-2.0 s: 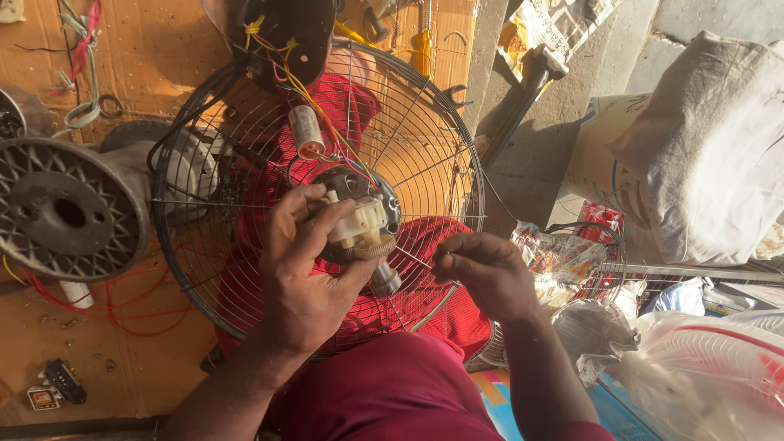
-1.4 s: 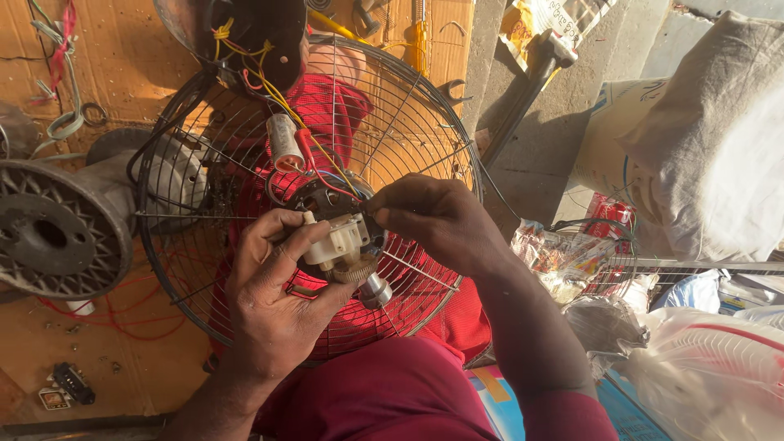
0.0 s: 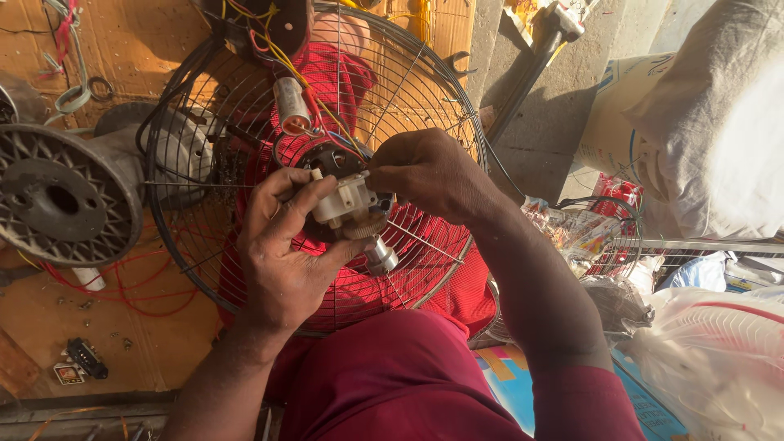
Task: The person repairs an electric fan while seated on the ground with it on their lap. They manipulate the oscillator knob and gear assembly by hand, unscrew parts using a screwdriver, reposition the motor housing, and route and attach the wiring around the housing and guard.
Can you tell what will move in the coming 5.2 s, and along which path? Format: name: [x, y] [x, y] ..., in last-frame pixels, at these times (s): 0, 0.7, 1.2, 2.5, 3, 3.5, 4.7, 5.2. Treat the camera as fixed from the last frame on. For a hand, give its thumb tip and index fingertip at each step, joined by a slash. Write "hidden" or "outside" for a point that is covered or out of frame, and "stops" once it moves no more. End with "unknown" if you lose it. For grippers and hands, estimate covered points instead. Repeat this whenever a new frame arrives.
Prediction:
white plastic oscillator gearbox: [347, 202] [349, 177] [352, 168] [353, 173] [353, 173] [353, 173] [357, 194] [358, 209]
left hand: [368, 242]/[334, 180] [356, 206]/[340, 150] [372, 204]/[340, 138] [376, 268]/[375, 252] [346, 234]/[354, 225] [334, 196]/[339, 185] [376, 227]/[348, 156] [374, 234]/[350, 176]
right hand: [377, 182]/[373, 177] [382, 154]/[376, 138] [388, 145]/[384, 122] [389, 260]/[383, 249] [402, 253]/[389, 238] [444, 228]/[437, 215] [424, 191]/[412, 177] [393, 203]/[388, 193]

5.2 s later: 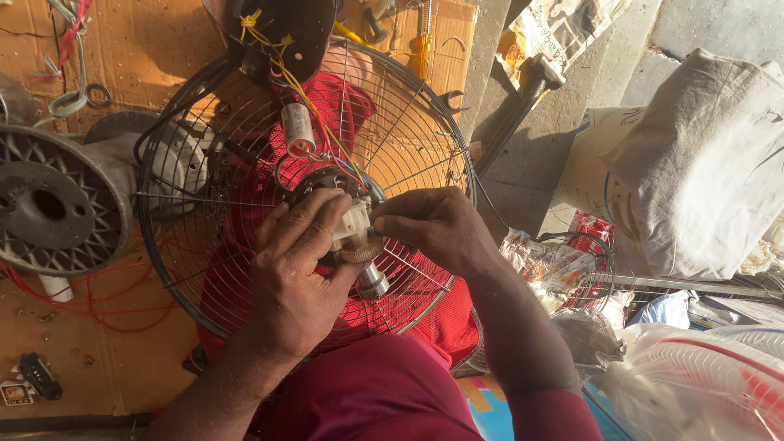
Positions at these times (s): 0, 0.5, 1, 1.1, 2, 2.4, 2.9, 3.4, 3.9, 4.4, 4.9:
green-handled screwdriver with yellow shaft: [345, 31] [345, 31] [345, 31] [345, 31] [353, 28] [343, 4] outside outside hidden [754, 206] [463, 229]
white plastic oscillator gearbox: [352, 229] [357, 227] [358, 253] [361, 261] [365, 260] [359, 262] [325, 222] [336, 175] [345, 159] [351, 203] [361, 222]
left hand: [364, 254]/[347, 196] [366, 255]/[347, 199] [370, 283]/[349, 223] [373, 286]/[350, 231] [370, 289]/[353, 234] [370, 285]/[345, 240] [335, 251]/[313, 198] [349, 207]/[330, 143] [359, 190]/[339, 120] [378, 222]/[356, 125] [379, 207]/[389, 171]
right hand: [384, 226]/[379, 216] [395, 205]/[392, 195] [400, 85]/[403, 80] [397, 90]/[406, 84] [400, 86]/[408, 86] [399, 84]/[405, 78] [377, 30]/[368, 38] [590, 118]/[559, 121] [742, 71]/[734, 8] unknown

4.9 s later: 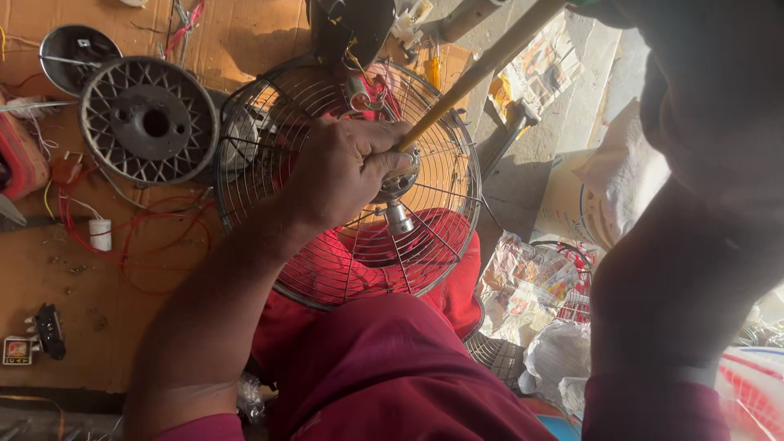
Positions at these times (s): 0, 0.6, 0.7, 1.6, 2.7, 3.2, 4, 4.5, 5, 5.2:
green-handled screwdriver with yellow shaft: [505, 49] [506, 87] [507, 88] [489, 91] [491, 115] [518, 100] [478, 111] [468, 116] [448, 99] [455, 48]
white plastic oscillator gearbox: [394, 165] [394, 165] [394, 165] [381, 162] [368, 165] [373, 166] [378, 161] hidden hidden hidden
left hand: [409, 158]/[419, 132] [405, 167]/[413, 138] [404, 168]/[412, 139] [366, 191]/[362, 133] [364, 190]/[343, 141] [378, 191]/[357, 141] [384, 190]/[364, 141] [414, 170]/[405, 117] [431, 148]/[429, 108] [414, 148]/[415, 124]
right hand: [641, 18]/outside [558, 77]/outside [557, 82]/outside [557, 96]/outside [486, 110]/outside [568, 87]/outside [559, 101]/outside outside outside outside

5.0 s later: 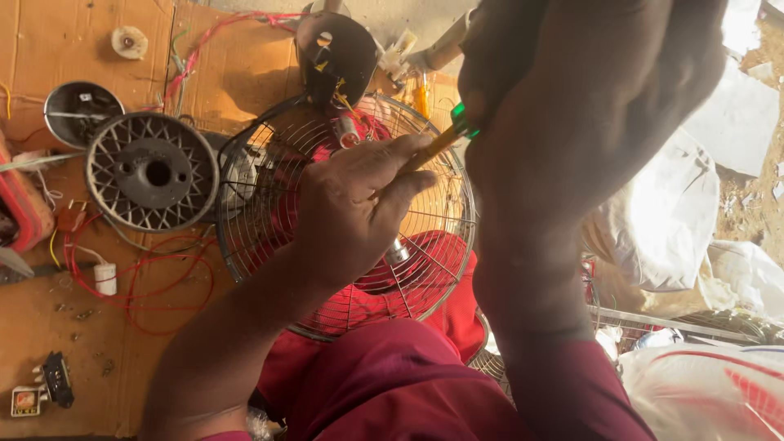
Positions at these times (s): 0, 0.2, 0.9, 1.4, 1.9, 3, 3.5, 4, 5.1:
green-handled screwdriver with yellow shaft: [441, 141] [446, 94] [340, 176] [376, 86] [431, 143] [355, 164] [337, 191] hidden [456, 98]
left hand: [428, 178]/[423, 142] [412, 179]/[411, 157] [342, 166]/[333, 145] [366, 185]/[360, 165] [404, 184]/[406, 140] [348, 191]/[335, 189] [346, 193]/[332, 195] [354, 183]/[338, 188] [413, 169]/[418, 142]
right hand: [549, 5]/outside [383, 72]/outside [217, 136]/outside [374, 44]/outside [479, 91]/[502, 20] [448, 119]/[377, 222] [354, 195]/[321, 148] [313, 16]/outside [467, 115]/[484, 89]

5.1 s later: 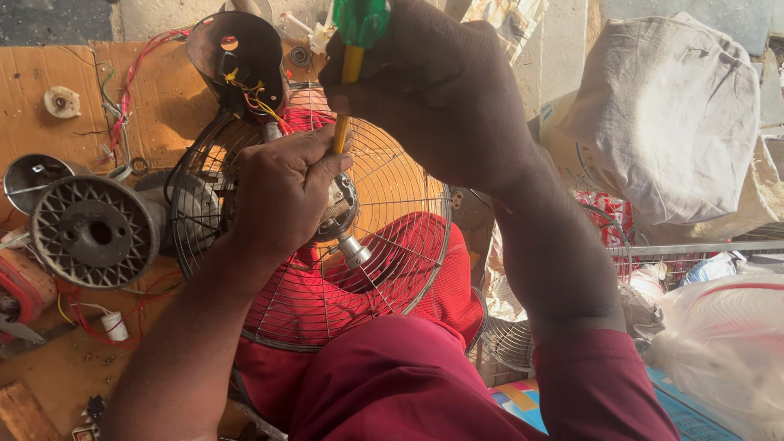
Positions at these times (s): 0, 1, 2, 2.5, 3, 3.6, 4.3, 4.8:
green-handled screwdriver with yellow shaft: [350, 74] [347, 80] [361, 83] [330, 84] [331, 81] [336, 100] [360, 99] [331, 118]
left hand: [346, 157]/[344, 127] [360, 145]/[342, 119] [357, 213]/[331, 150] [347, 223]/[325, 167] [363, 223]/[335, 157] [347, 174]/[346, 149] [344, 191]/[349, 163] [337, 185]/[342, 166]
right hand: [342, 98]/[346, 64] [316, 119]/[348, 76] [372, 96]/[413, 45] [319, 74]/[331, 32] [360, 67]/outside [335, 98]/[323, 20] [351, 97]/[370, 33] [311, 151]/[333, 75]

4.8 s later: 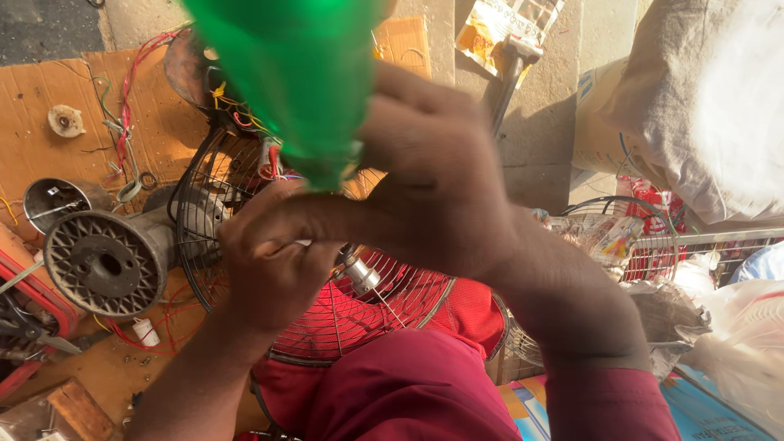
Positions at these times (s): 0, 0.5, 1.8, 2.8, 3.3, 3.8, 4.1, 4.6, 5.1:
green-handled screwdriver with yellow shaft: [312, 159] [235, 221] [336, 162] [408, 163] [428, 196] [522, 138] [358, 95] [437, 280] [397, 316]
left hand: [334, 217]/[337, 198] [311, 243]/[313, 227] [363, 205]/[355, 184] [397, 206]/[374, 212] [389, 221]/[379, 209] [394, 210]/[383, 206] [318, 186]/[321, 177] [269, 157]/[271, 152] [304, 109]/[303, 123]
right hand: [278, 229]/[295, 138] [285, 266]/[248, 181] [418, 239]/[431, 137] [281, 147]/[236, 144] [446, 81]/[373, 60] unknown

